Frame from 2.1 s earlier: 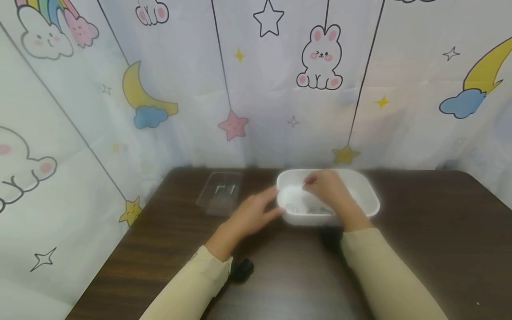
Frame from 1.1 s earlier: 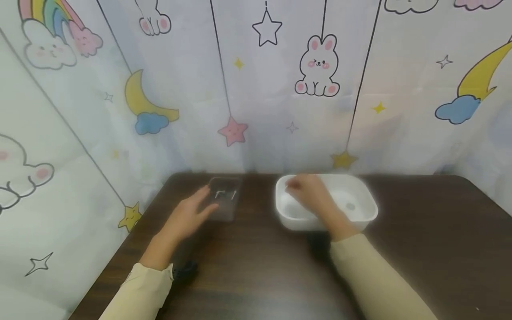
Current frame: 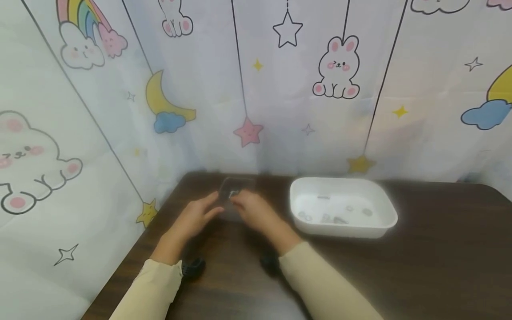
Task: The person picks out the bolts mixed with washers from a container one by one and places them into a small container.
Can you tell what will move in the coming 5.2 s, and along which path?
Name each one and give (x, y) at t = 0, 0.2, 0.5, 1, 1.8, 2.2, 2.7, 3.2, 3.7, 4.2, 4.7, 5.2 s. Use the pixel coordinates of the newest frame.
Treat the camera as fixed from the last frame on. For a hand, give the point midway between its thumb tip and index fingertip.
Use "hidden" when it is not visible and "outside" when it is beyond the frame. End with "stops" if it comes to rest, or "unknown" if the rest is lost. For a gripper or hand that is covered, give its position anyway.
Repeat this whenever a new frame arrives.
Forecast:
small silver bolt: (232, 200) (233, 204) (233, 205) (233, 207) (233, 207) (233, 206) (241, 201) (248, 195) stops
left hand: (222, 201) (222, 201) (222, 201) (222, 202) (222, 201) (222, 201) (222, 201) (223, 202) (229, 194) (283, 204) (304, 208) (301, 208)
right hand: (232, 204) (233, 207) (234, 208) (234, 209) (234, 210) (234, 210) (238, 206) (275, 188) (318, 188) (322, 194) (323, 198) (325, 203)

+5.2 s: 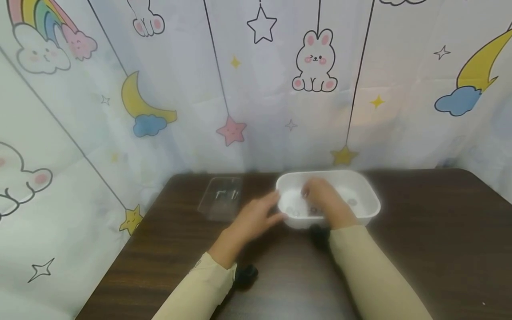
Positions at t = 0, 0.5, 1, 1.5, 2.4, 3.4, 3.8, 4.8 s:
small silver bolt: hidden hidden hidden hidden (295, 196) (293, 190) (292, 190) (289, 184)
right hand: (310, 198) (311, 202) (307, 200) (308, 205) (298, 197) (294, 191) (292, 192) (291, 181)

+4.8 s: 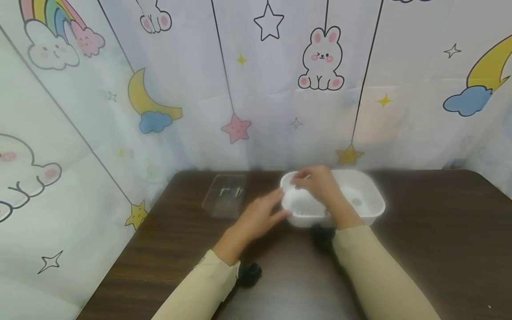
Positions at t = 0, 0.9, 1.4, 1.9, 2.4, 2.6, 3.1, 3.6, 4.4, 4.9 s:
small silver bolt: (294, 182) (287, 182) (283, 182) (276, 184) (261, 189) (247, 192) (225, 199) (222, 202) (225, 202) (226, 203)
left hand: (291, 201) (282, 198) (250, 196) (215, 195) (211, 200) stops
right hand: (296, 179) (289, 178) (284, 180) (277, 183) (261, 189) (248, 192) (228, 202) (225, 206) stops

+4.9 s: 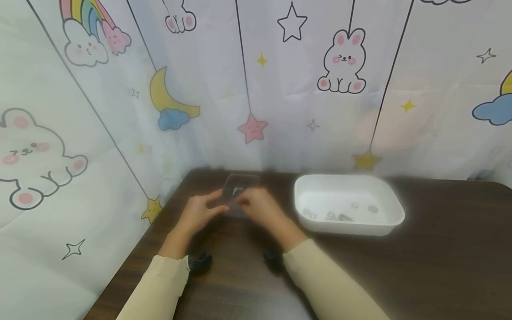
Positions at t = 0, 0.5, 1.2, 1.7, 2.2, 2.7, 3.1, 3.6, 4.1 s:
small silver bolt: (239, 203) (240, 203) (251, 200) stops
small silver bolt: (346, 217) (346, 217) (346, 217) (346, 217) hidden hidden hidden (344, 206) hidden
left hand: (226, 199) (227, 200) (226, 201) (229, 196) (268, 202) (308, 206) stops
right hand: (239, 205) (240, 206) (265, 195) (325, 190) (343, 207) (343, 212) (346, 215) (348, 207) unknown

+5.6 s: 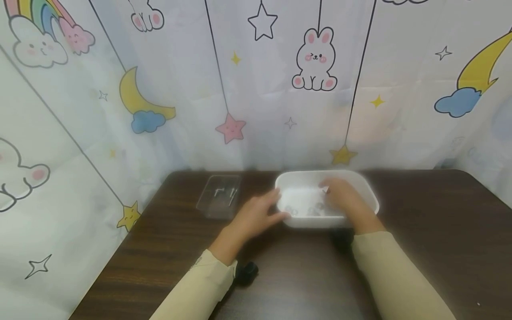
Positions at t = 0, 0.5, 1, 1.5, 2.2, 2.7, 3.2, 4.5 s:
small silver bolt: (326, 192) (324, 191) (324, 191) (321, 190) (320, 191) (317, 189) (311, 189) (297, 189)
left hand: (287, 203) (287, 203) (287, 203) (287, 203) (287, 203) (287, 203) (287, 203) (239, 195)
right hand: (325, 193) (324, 195) (325, 194) (320, 192) (322, 192) (318, 188) (312, 187) (299, 188)

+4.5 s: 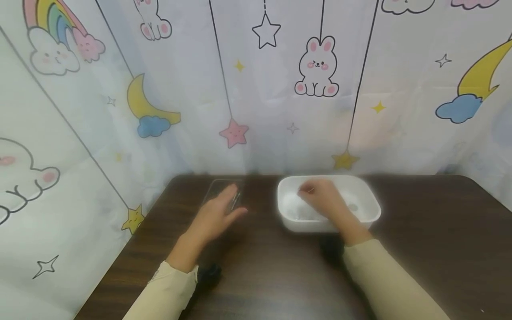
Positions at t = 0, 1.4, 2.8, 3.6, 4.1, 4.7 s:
small silver bolt: (300, 193) (223, 203) (223, 208) (225, 209) (229, 210) (229, 210)
left hand: (242, 199) (211, 204) (212, 203) unknown
right hand: (302, 192) (226, 205) (224, 209) (223, 208) (234, 205) (280, 194)

